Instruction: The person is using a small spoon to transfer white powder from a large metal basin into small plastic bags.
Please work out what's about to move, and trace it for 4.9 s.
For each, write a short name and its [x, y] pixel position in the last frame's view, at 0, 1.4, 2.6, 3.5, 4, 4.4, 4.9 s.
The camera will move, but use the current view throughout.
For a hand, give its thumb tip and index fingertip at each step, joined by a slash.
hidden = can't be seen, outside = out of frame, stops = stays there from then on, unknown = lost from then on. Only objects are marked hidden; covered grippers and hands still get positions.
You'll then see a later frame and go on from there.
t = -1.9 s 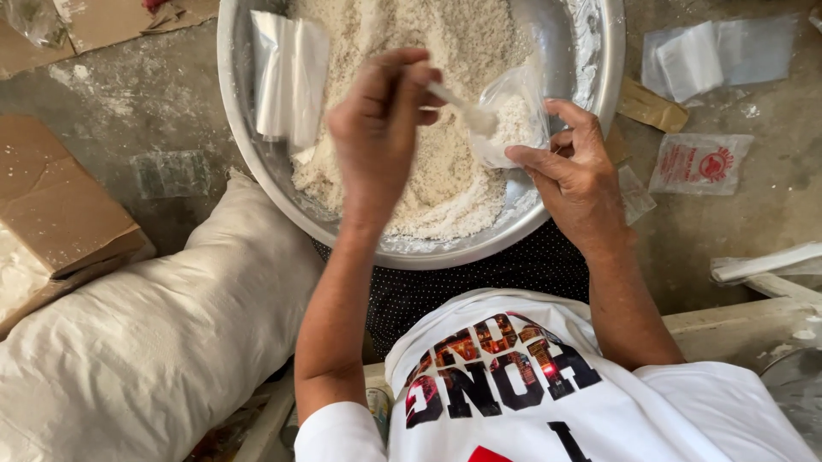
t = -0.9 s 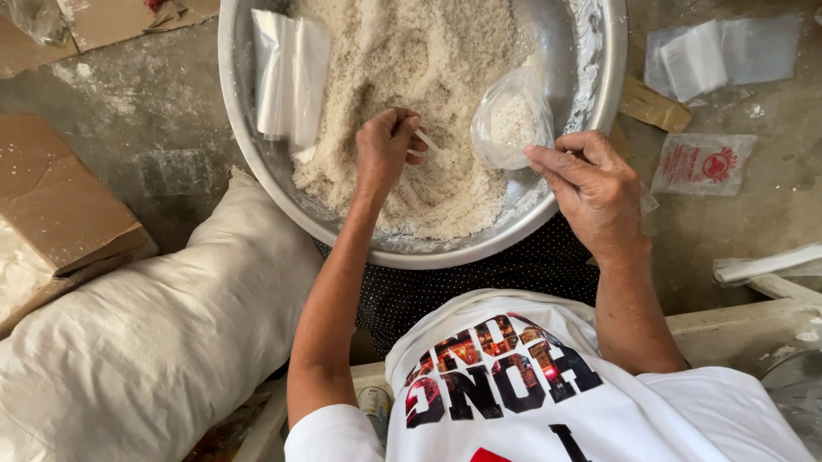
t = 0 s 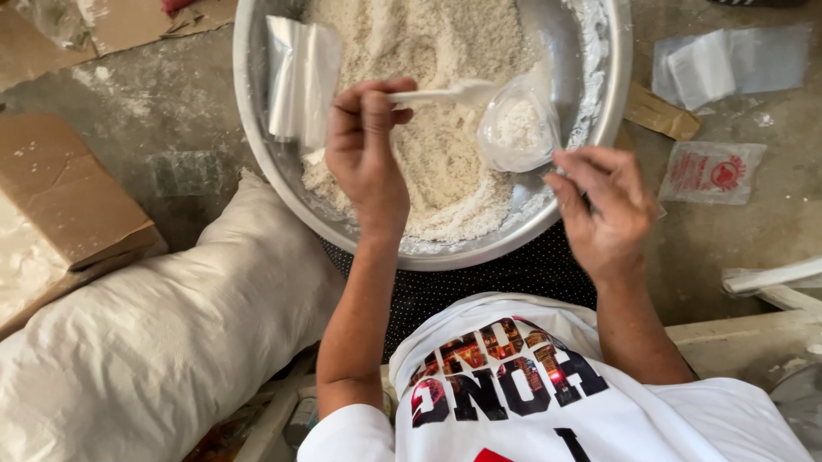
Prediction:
small clear plastic bag of powder: [519, 124] [510, 128] [519, 133] [496, 161] [509, 151] [514, 137] [510, 130]
left hand: [378, 94]/[385, 85] [375, 142]/[371, 142] [513, 130]/[514, 125] [426, 190]/[425, 189] [394, 155]/[391, 155] [399, 87]/[399, 89] [409, 114]/[415, 128]
right hand: [550, 175]/[552, 157] [532, 195]/[533, 160] [531, 177]/[522, 164] [545, 226]/[548, 182] [542, 187]/[540, 149] [534, 148]/[526, 117] [521, 144]/[513, 102]

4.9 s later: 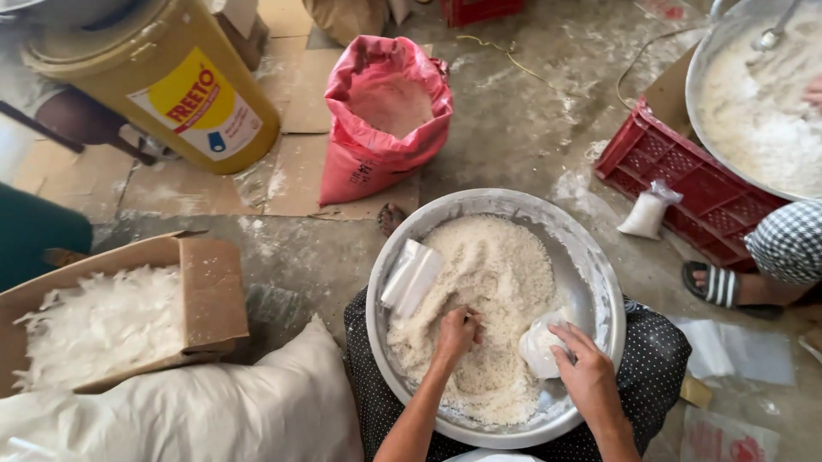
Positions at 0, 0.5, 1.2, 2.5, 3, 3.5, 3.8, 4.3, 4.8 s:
small white plastic spoon: hidden [466, 318] hidden hidden [477, 302] [509, 309] [494, 313] [476, 318] [480, 309]
left hand: [478, 315]/[480, 325] [456, 309]/[458, 309] [540, 349]/[540, 333] [476, 300]/[482, 301] [469, 298]/[471, 301] [494, 306]/[496, 305] [520, 342]/[530, 331] [476, 315]/[479, 318] [468, 305]/[472, 306]
right hand: [553, 355]/[549, 328] [547, 347]/[553, 322] [546, 356]/[552, 324] [542, 365]/[542, 349] [552, 348]/[554, 323] [552, 349]/[562, 319] stops

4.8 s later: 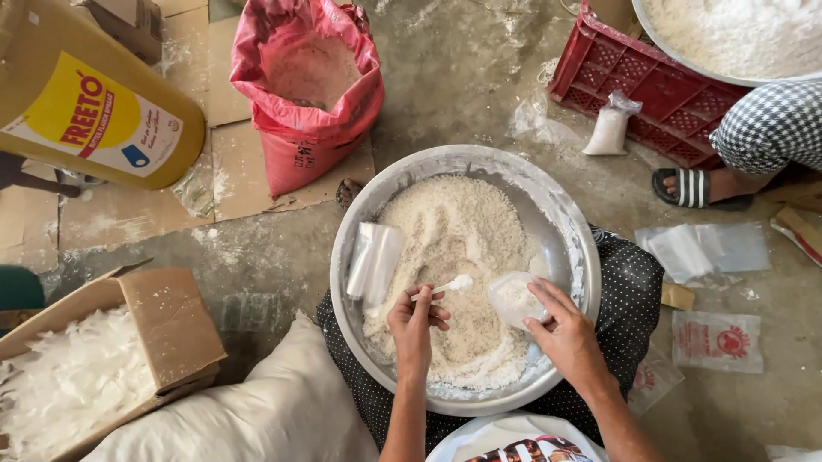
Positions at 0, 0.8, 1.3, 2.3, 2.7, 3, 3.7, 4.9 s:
small white plastic spoon: [442, 289] [429, 279] [445, 278] [457, 287] [452, 292] [448, 291] [468, 290] [474, 291]
left hand: [427, 288]/[434, 287] [421, 288]/[423, 282] [441, 278]/[447, 279] [443, 296]/[446, 290] [443, 291]/[448, 290] [434, 291]/[440, 290] [455, 308]/[459, 297] [459, 297]/[463, 291]

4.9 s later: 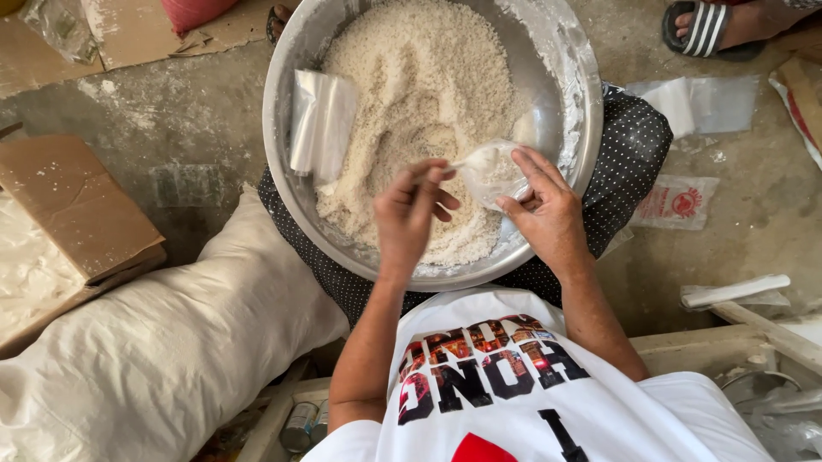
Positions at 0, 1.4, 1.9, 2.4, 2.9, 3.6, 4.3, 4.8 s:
small white plastic spoon: [455, 166] [435, 154] [413, 146] [417, 134] [436, 146] [399, 149] [426, 147] [469, 182]
left hand: [434, 174]/[440, 166] [413, 163]/[421, 156] [397, 164]/[401, 152] [406, 137]/[414, 132] [411, 162]/[419, 152] [390, 164]/[395, 156] [403, 158]/[416, 149] [448, 202]/[463, 181]
right hand: [505, 203]/[519, 156] [513, 202]/[503, 194] stops

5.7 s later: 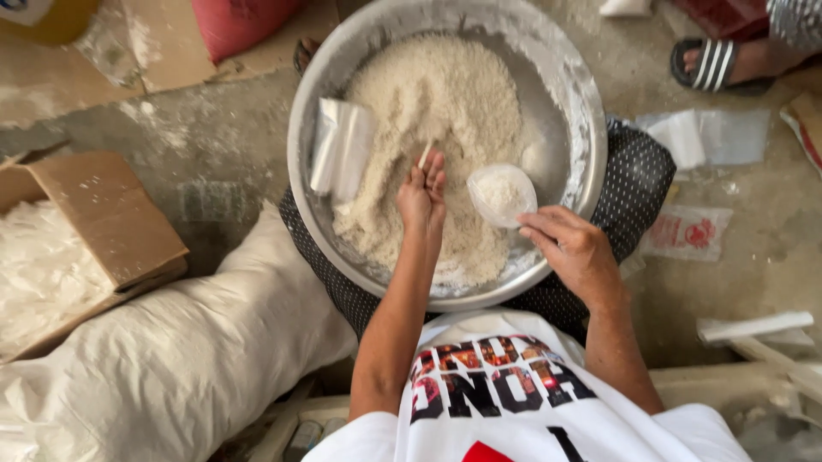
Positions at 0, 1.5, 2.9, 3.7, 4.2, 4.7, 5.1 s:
small white plastic spoon: [425, 154] hidden hidden hidden [404, 177] [424, 201] [435, 193]
left hand: [415, 169]/[423, 158] [400, 134]/[404, 128] [382, 101]/[385, 93] [394, 177]/[397, 153] [397, 201]/[399, 181] [408, 204]/[421, 198] [405, 209]/[421, 200]
right hand: [524, 228]/[514, 215] [523, 238]/[516, 211] [524, 238]/[520, 215] [521, 227]/[521, 210] [516, 210]/[514, 192] [512, 216]/[503, 182] [522, 213]/[516, 178]

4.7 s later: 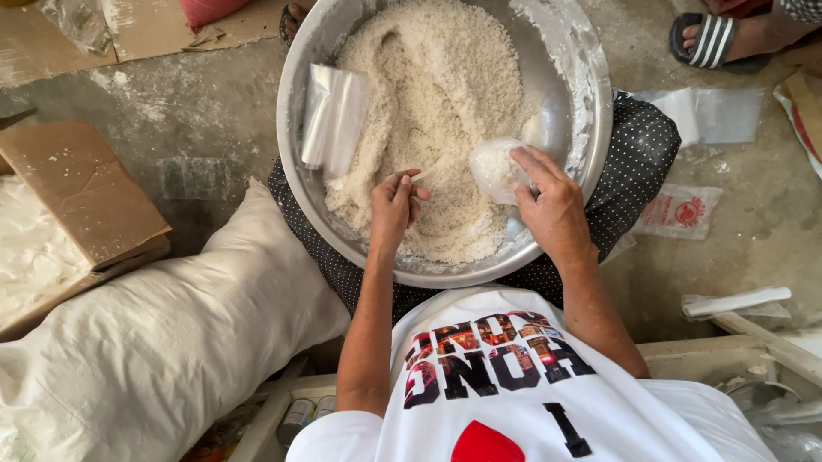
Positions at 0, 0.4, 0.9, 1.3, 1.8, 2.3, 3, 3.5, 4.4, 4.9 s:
small white plastic spoon: [421, 176] [435, 166] [473, 171] [509, 176] [463, 176] [427, 176] [426, 164] [416, 177] [415, 168] [414, 163]
small clear plastic bag of powder: [500, 169] [502, 171] [503, 178] [523, 176] stops
left hand: [404, 178]/[417, 173] [403, 182]/[420, 173] [461, 202]/[474, 174] [483, 206]/[504, 180] [407, 188]/[418, 187] [400, 183]/[417, 179] [411, 186]/[418, 167] [407, 172]/[422, 170] [473, 197]/[489, 172] [404, 166]/[416, 163]
right hand: [514, 190]/[506, 155] [524, 188]/[520, 150] [524, 193]/[516, 156] [545, 198]/[541, 153] [522, 201]/[525, 159] [520, 202]/[532, 150] stops

